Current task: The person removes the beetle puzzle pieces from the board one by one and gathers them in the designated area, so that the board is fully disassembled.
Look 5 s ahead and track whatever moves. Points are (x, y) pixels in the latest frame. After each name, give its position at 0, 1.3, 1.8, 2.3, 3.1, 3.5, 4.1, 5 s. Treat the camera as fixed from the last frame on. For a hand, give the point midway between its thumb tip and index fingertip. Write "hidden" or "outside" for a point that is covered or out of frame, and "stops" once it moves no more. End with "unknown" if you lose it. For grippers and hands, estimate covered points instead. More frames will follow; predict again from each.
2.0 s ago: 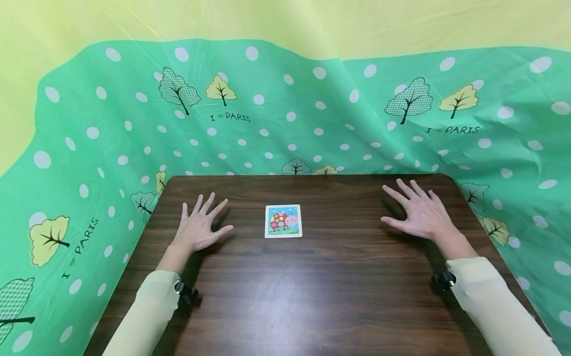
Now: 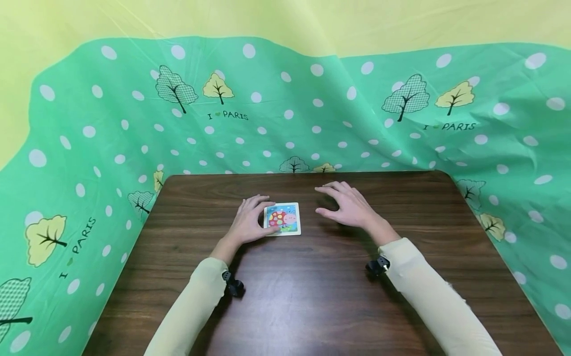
left hand: (285, 217) (293, 219) stops
right hand: (325, 200) (300, 210) (302, 214) stops

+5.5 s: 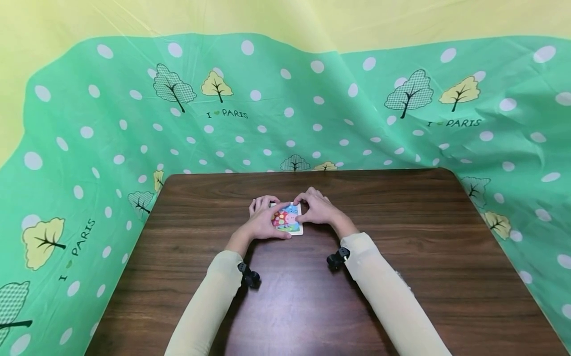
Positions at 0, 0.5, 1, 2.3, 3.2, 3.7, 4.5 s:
blue corner puzzle piece: (293, 209) (293, 209) (293, 209) (293, 208) (292, 207) (293, 205) (307, 199)
right hand: (304, 214) (304, 215) (304, 215) (303, 212) (303, 210) (304, 207) (318, 200)

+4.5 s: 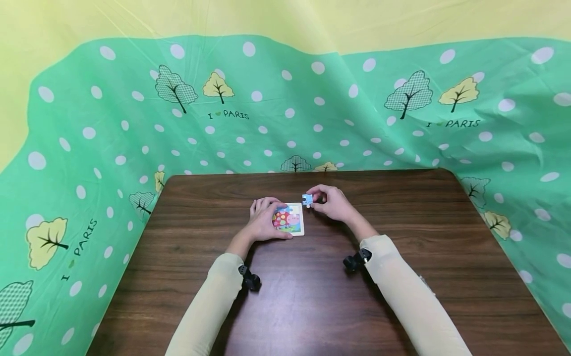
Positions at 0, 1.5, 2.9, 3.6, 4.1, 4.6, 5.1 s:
blue corner puzzle piece: (308, 200) (350, 196) (362, 201) stops
right hand: (319, 200) (363, 197) (374, 199) (373, 200) (362, 202) (344, 205) (326, 206)

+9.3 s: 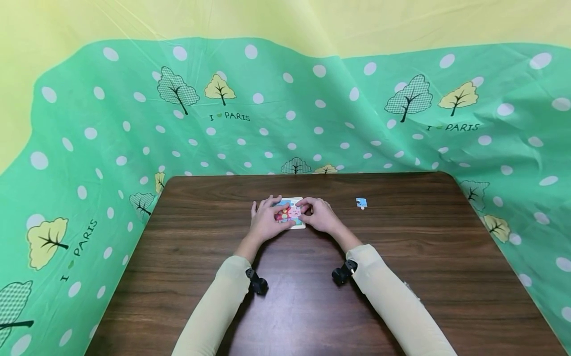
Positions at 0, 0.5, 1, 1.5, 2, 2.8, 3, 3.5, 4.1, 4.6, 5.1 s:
pink puzzle piece: (295, 212) (296, 209) (299, 208) (305, 205) (309, 206) (324, 204) (329, 204) (341, 205) (355, 209) (363, 214) (364, 217)
right hand: (306, 212) (308, 210) (311, 209) (315, 207) (322, 207) (337, 205) (342, 205) (354, 206) (369, 211) (377, 216) (377, 219)

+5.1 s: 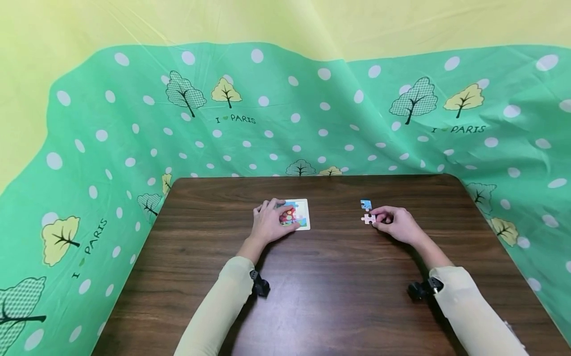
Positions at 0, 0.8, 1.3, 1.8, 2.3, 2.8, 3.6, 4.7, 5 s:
right hand: (382, 220) (382, 220) (382, 220) (380, 217) (371, 215) (352, 212) (326, 212) (310, 217) (309, 218)

